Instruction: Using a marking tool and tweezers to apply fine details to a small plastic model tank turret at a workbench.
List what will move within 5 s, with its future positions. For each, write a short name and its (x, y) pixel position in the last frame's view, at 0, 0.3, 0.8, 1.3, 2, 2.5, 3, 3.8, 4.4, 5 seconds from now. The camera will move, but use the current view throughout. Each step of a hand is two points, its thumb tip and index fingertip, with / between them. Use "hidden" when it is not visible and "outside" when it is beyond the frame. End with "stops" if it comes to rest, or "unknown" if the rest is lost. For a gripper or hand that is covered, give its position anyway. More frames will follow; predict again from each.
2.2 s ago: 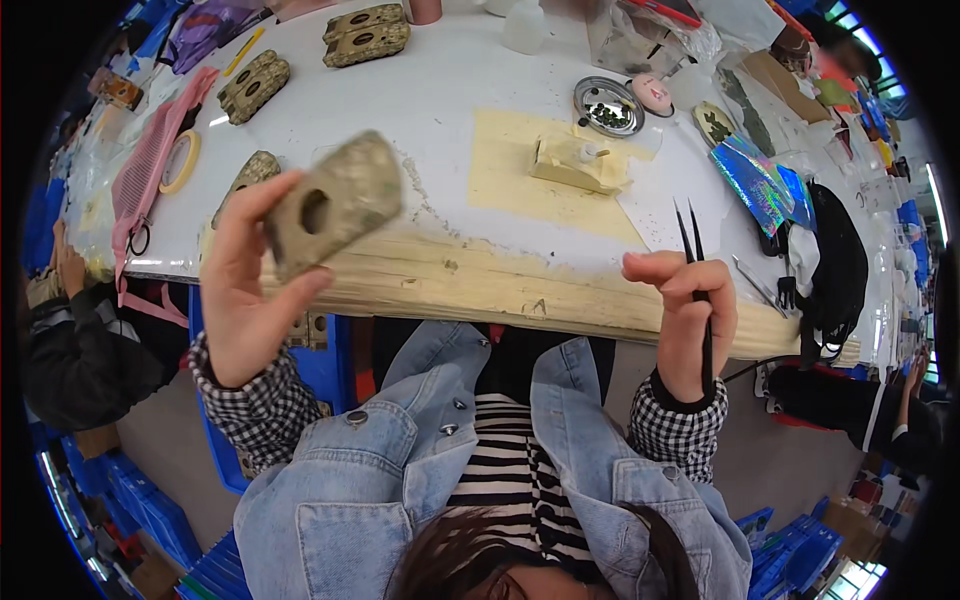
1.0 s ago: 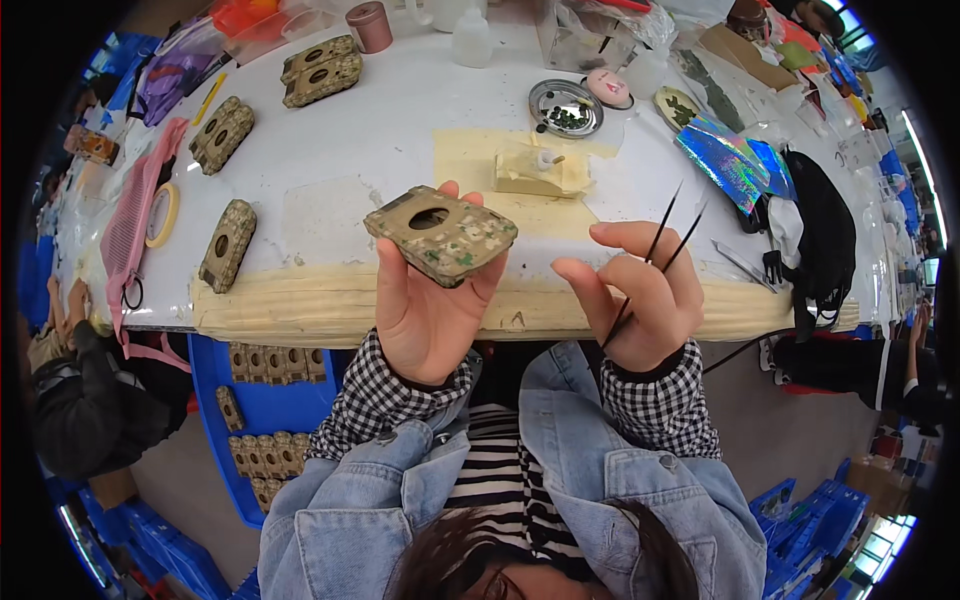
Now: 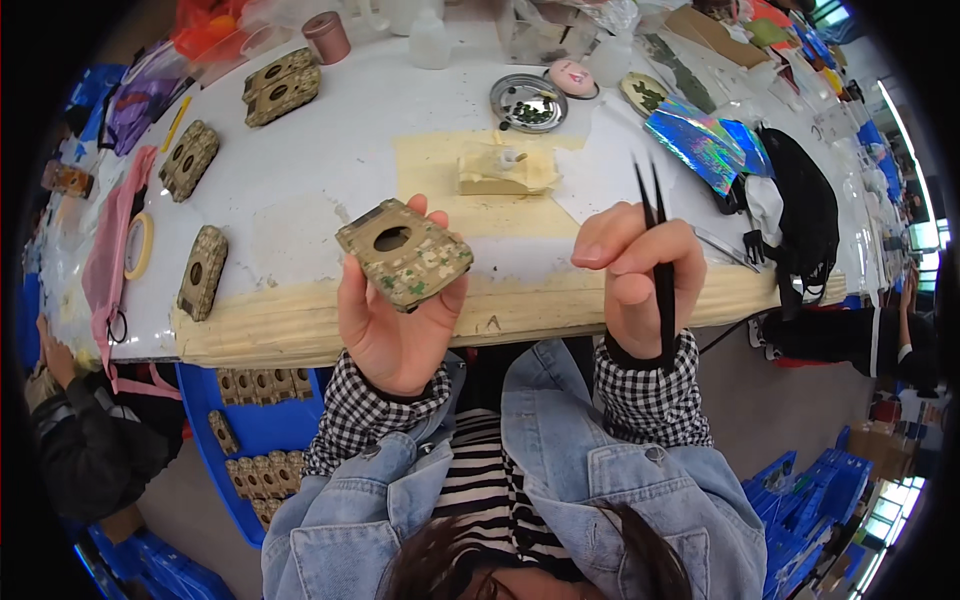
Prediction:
black tweezers: (662, 262) (615, 291) (586, 337) (639, 315) (622, 331) (621, 331) (616, 329) (622, 343) (617, 350) (603, 333)
right hand: (613, 302)/(623, 262) (683, 336)/(643, 341) (648, 355)/(628, 368) (540, 343)/(578, 318) (528, 303)/(558, 307) (528, 312)/(553, 311) (533, 312)/(551, 307) (536, 312)/(551, 319) (545, 311)/(544, 330) (527, 364)/(541, 321)

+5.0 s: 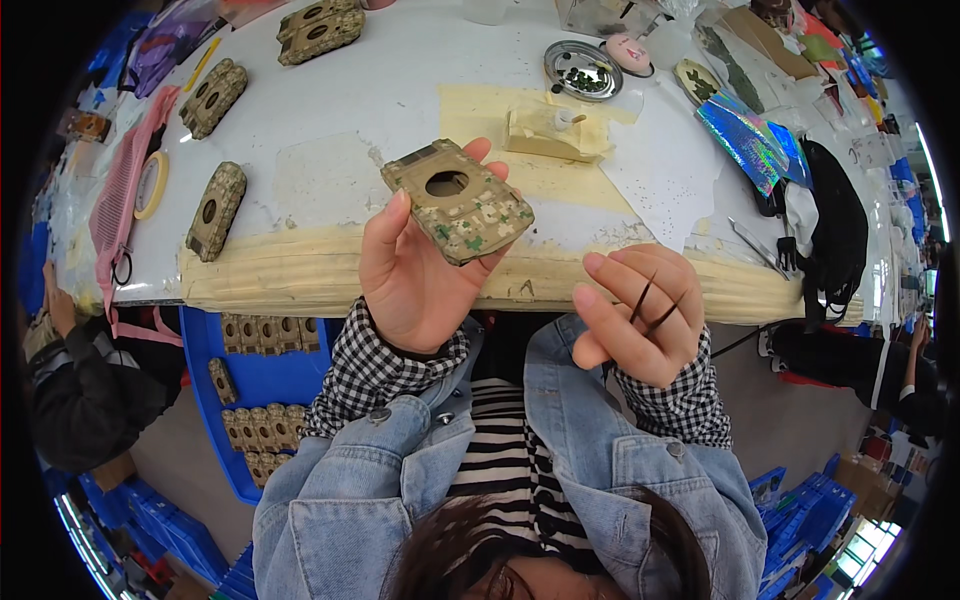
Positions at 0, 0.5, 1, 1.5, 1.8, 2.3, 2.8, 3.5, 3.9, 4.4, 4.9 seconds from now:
camouflage model tank hull: hidden (498, 214) (512, 219) (523, 219) (522, 219) (522, 218) (521, 219) (509, 234) (538, 244) stops
black tweezers: (646, 312) (658, 184) (640, 162) (655, 228) (650, 231) (646, 231) (686, 190) (758, 240) (723, 256) stops
thin wooden applicator stick: (576, 118) (576, 118) (574, 113) (561, 215) (557, 221) (553, 219) (600, 132) (573, 115) stops
right hand: (563, 335)/(583, 291) (617, 133)/(624, 112) (595, 121)/(609, 107) (582, 215)/(592, 194) (574, 221)/(588, 200) (570, 221)/(587, 201) (631, 128)/(642, 129) (777, 216)/(747, 167) (697, 235)/(703, 212) unknown

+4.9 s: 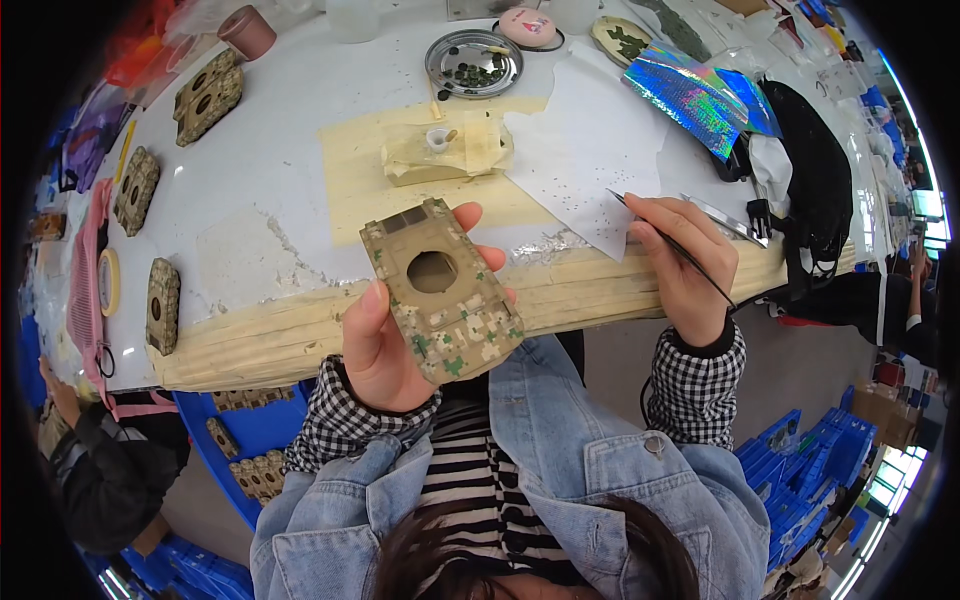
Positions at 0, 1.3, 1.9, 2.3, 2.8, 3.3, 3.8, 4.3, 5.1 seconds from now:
camouflage model tank hull: (442, 289) hidden (441, 292) (443, 292) (444, 290) (458, 297) (457, 311) (459, 313) (473, 337)
black tweezers: (672, 246) (672, 246) (689, 226) (684, 226) (688, 226) (669, 246) (645, 260) (642, 261) (651, 199)
right hand: (637, 227)/(639, 198) (636, 226)/(637, 197) (653, 203)/(643, 189) (649, 203)/(641, 192) (652, 204)/(643, 192) (616, 229)/(607, 205) (579, 256)/(572, 219) (578, 260)/(571, 220) (642, 176)/(586, 205)

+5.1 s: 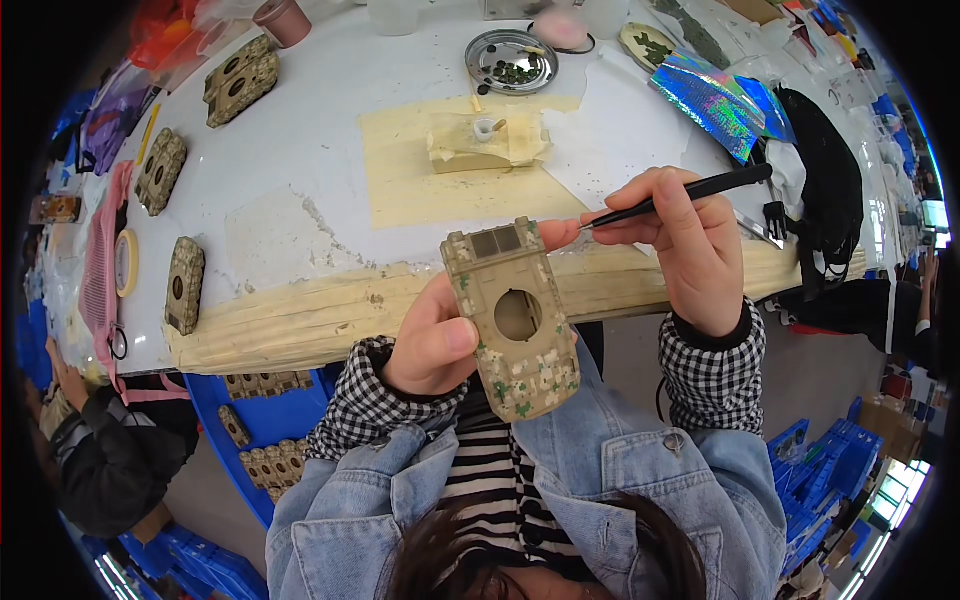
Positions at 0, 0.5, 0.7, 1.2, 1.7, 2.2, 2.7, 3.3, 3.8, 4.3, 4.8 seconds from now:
black tweezers: (678, 195) (673, 195) (672, 195) (671, 191) (671, 194) (673, 196) (679, 209) (684, 264) (688, 236) (684, 239) (697, 240)
left hand: (465, 325)/(544, 219) (467, 332)/(539, 224) (466, 331)/(539, 224) (459, 317)/(543, 214) (450, 310)/(542, 211) (448, 315)/(543, 216) (446, 325)/(543, 225) stops
right hand: (670, 173)/(617, 199) (664, 175)/(613, 204) (664, 175)/(613, 204) (663, 172)/(610, 198) (661, 172)/(605, 193) (666, 177)/(610, 193) (661, 200)/(607, 205) (630, 270)/(613, 218) (633, 247)/(610, 214) (637, 252)/(605, 217) (646, 243)/(621, 212)

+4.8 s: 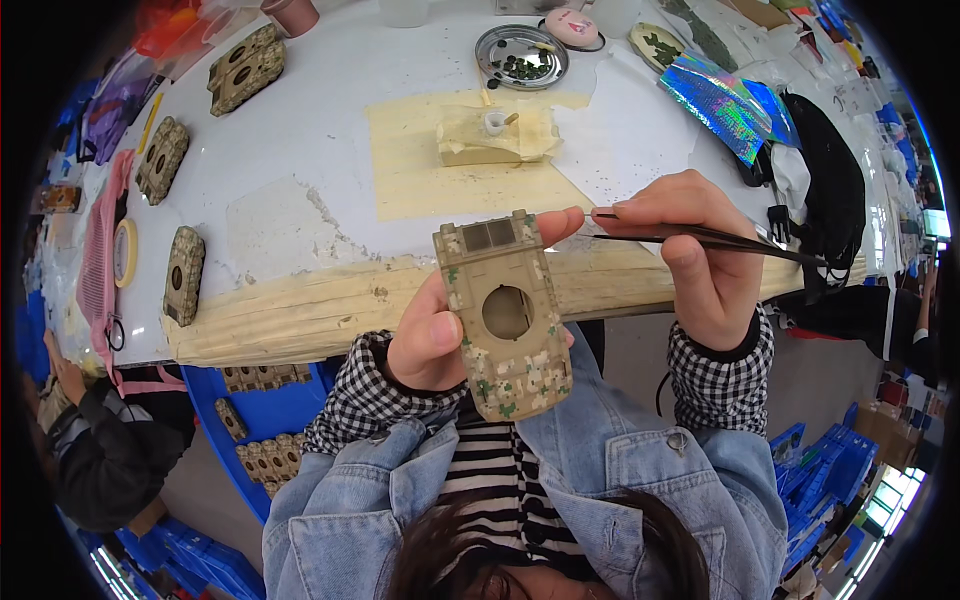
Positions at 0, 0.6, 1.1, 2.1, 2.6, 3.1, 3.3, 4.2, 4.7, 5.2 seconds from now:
camouflage model tank hull: (502, 315) (503, 329) (500, 331) (496, 327) (499, 326) (500, 325) (502, 326) (499, 324) (495, 298) (497, 248)
black tweezers: (705, 240) (687, 190) (666, 189) (659, 186) (658, 180) (654, 175) (654, 173) (649, 171) (707, 166) (704, 290)
left hand: (447, 321)/(549, 216) (455, 317)/(561, 248) (447, 311)/(549, 260) (435, 302)/(550, 255) (435, 311)/(554, 254) (437, 311)/(550, 255) (441, 313)/(553, 259) (438, 311)/(550, 259) (406, 262)/(533, 205) (413, 228)/(502, 189)
right hand: (654, 242)/(629, 210) (677, 182)/(628, 220) (649, 185)/(619, 237) (646, 176)/(612, 230) (647, 169)/(613, 227) (642, 163)/(616, 221) (638, 163)/(615, 221) (636, 157)/(612, 218) (711, 144)/(640, 186) (634, 288)/(590, 263)

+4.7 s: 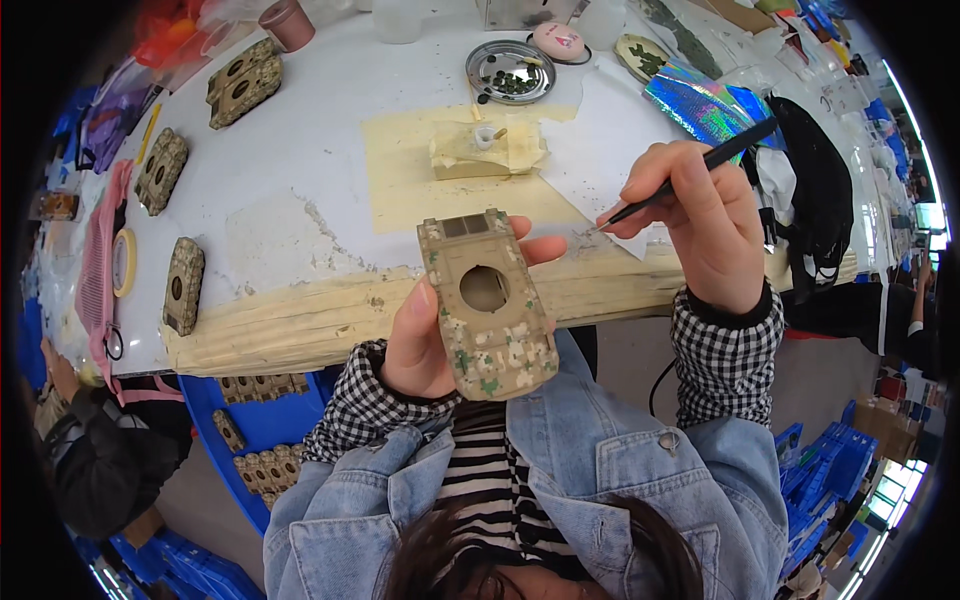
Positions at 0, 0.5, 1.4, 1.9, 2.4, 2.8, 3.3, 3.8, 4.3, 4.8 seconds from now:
camouflage model tank hull: (487, 304) (489, 258) (486, 263) (486, 263) (485, 263) (484, 264) (485, 264) (484, 263) (483, 261) (474, 257)
black tweezers: (689, 172) (684, 289) (672, 296) (670, 297) (669, 297) (669, 297) (667, 298) (666, 298) (676, 236) (567, 164)
left hand: (403, 270)/(523, 215) (408, 239)/(494, 201) (419, 248)/(500, 211) unknown
right hand: (691, 151)/(625, 194) (617, 289)/(576, 268) (573, 297)/(555, 270) (566, 299)/(555, 271) stops

